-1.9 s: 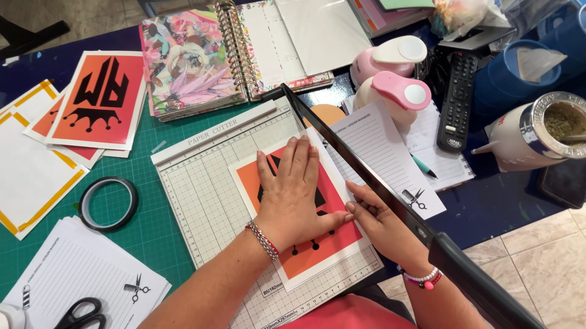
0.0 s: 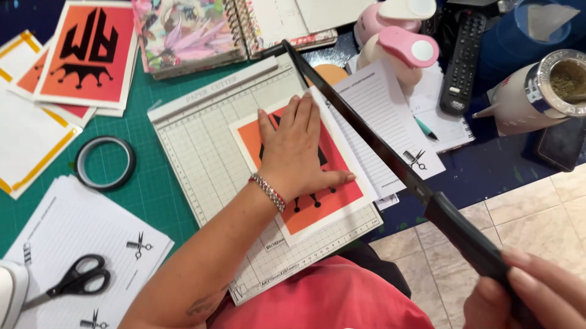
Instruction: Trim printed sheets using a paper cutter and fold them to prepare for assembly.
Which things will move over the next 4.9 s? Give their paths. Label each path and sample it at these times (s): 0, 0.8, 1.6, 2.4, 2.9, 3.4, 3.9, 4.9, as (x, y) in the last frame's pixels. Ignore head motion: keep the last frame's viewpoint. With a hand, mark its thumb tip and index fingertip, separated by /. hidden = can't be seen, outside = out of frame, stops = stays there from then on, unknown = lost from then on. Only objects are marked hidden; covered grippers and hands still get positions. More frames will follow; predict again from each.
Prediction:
red-orange AM crown print: (300, 166) (299, 167) (298, 164) (297, 164) (300, 171) (297, 169) (309, 177) (331, 198)
paper cutter blade arm: (407, 175) (377, 174) (364, 171) (372, 175) (435, 160) (424, 176) stops
left hand: (357, 178)/(315, 104) (356, 179)/(314, 103) (360, 180)/(315, 102) (358, 179)/(316, 101) (357, 178)/(315, 102) (353, 162)/(312, 100) (348, 153)/(315, 108) (345, 175)/(313, 135)
right hand: (495, 275)/(526, 276) (418, 257)/(432, 222) (399, 249)/(407, 222) (409, 253)/(414, 225) (458, 248)/outside (358, 204)/(373, 176) (375, 199)/(386, 176) (375, 233)/(398, 198)

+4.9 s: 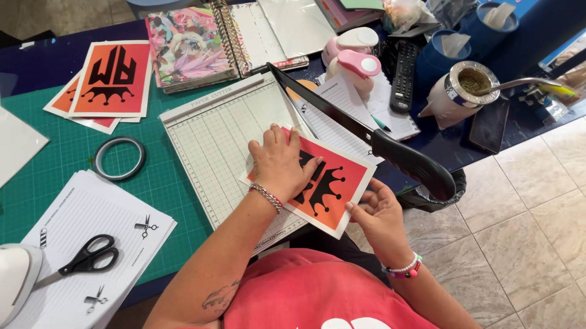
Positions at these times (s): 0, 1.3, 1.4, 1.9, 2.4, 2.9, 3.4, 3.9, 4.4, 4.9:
red-orange AM crown print: (309, 181) (263, 209) (263, 210) (261, 212) (262, 208) (275, 159) (272, 158) (267, 161) (267, 154) (267, 154)
left hand: (319, 160)/(293, 132) (220, 216)/(212, 199) (220, 217)/(211, 200) (219, 222)/(210, 203) (223, 217)/(223, 202) (242, 161)/(237, 159) (238, 158)/(219, 146) (304, 141)/(298, 115) (306, 144)/(297, 115) (315, 150)/(296, 116)
right hand: (347, 205)/(363, 178) (333, 209)/(343, 181) (332, 209)/(344, 182) (330, 207)/(339, 180) (327, 197)/(334, 171) (313, 137)/(317, 124) (309, 138)/(313, 125) (310, 137)/(314, 125) (310, 137)/(314, 126) (319, 140)/(321, 129)

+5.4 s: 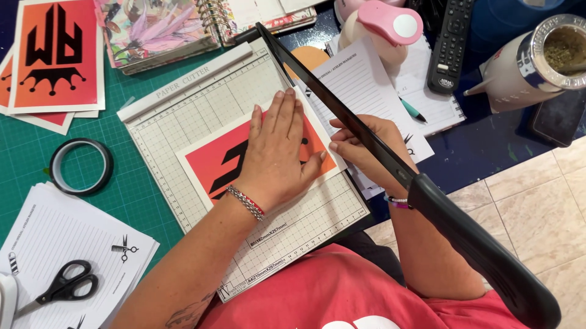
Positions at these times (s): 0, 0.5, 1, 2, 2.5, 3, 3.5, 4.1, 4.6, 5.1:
paper cutter blade arm: (407, 178) (407, 178) (385, 174) (347, 167) (348, 166) (348, 165) (349, 165) (347, 166) (351, 165) (353, 159)

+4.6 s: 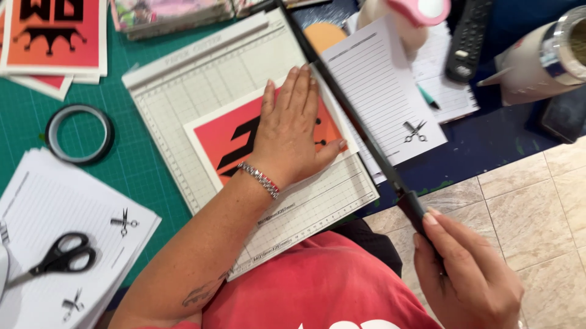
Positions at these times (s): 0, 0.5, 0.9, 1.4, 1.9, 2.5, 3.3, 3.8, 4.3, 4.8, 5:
red-orange AM crown print: (271, 139) (271, 137) (271, 138) (270, 136) (273, 139) (296, 214) (307, 191) (288, 174) (404, 131) (464, 131) (357, 147)
paper cutter blade arm: (373, 146) (372, 141) (368, 142) (356, 137) (366, 151) stops
left hand: (346, 141)/(314, 77) (344, 143)/(314, 81) (346, 144)/(315, 80) (347, 143)/(316, 78) (350, 141)/(317, 79) (343, 203)/(341, 158) (250, 236)/(254, 222) (230, 229)/(243, 228) (208, 210)/(228, 191) (201, 213)/(225, 195) (201, 214)/(224, 189)
right hand: (425, 230)/(428, 218) (408, 233)/(427, 201) (410, 227)/(420, 197) (394, 222)/(402, 199) (424, 253)/(431, 234) (346, 236)/(336, 246) (336, 200)/(341, 195) (326, 196)/(345, 171) (400, 194)/(402, 172) (429, 193)/(425, 191) (390, 200)/(385, 184)

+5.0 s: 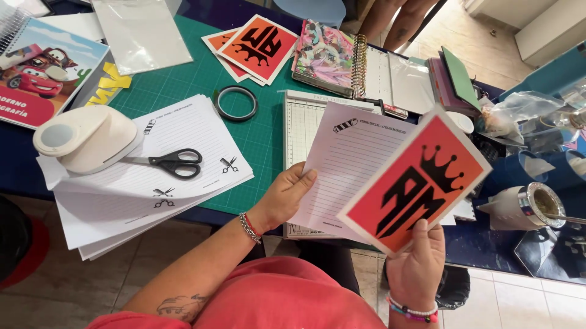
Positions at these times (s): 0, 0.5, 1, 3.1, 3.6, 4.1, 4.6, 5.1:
red-orange AM crown print: (417, 183) (370, 185) (365, 185) hidden hidden (347, 161) (355, 160) (342, 169)
large white paper punch: (86, 139) (86, 139) (86, 139) (105, 129) (164, 69) (158, 75) stops
black-handled scissors: (167, 163) (167, 163) (167, 163) (167, 163) (167, 163) (173, 161) (229, 117) (222, 118)
small lined page: (348, 164) (329, 144) (324, 143) hidden hidden hidden hidden hidden
left hand: (314, 173)/(329, 169) (319, 176)/(327, 185) (314, 178)/(335, 176) (116, 133)/(80, 88) (180, 71)/(170, 48) (145, 161)/(163, 156) (211, 122)/(219, 106) (140, 248)/(142, 206)
right hand: (425, 223)/(425, 212) (388, 222)/(397, 210) (378, 218)/(386, 201) unknown

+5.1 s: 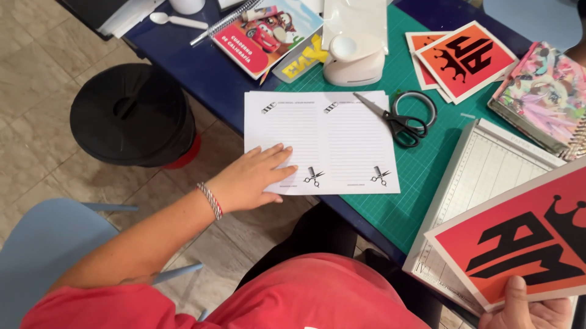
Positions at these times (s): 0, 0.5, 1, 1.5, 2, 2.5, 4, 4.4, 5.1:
red-orange AM crown print: (522, 238) (520, 243) (519, 241) (402, 220) (349, 229) (355, 220) (562, 268) (570, 284) (525, 249)
large white paper punch: (353, 60) (353, 60) (353, 60) (353, 60) (353, 60) (348, 53) (312, 106) stops
wide lined printed sheets: (320, 143) (320, 143) (319, 139) (317, 172) (322, 198) (336, 171) (561, 176) outside outside
left hand: (278, 200)/(295, 168) (274, 199)/(294, 162) (261, 171)/(287, 164) (282, 209)/(301, 206) (346, 133)/(340, 123) (362, 54)/(369, 25) (468, 199)/(478, 184) (499, 190)/(517, 172) (505, 246)/(513, 237)
right hand: (516, 270)/(547, 254) (517, 275)/(556, 265) (516, 276)/(553, 267) (412, 255)/(405, 234) (373, 254)/(369, 238) (378, 243)/(372, 236) (540, 311)/(536, 309) (549, 317)/(546, 316) (497, 254)/(499, 265)

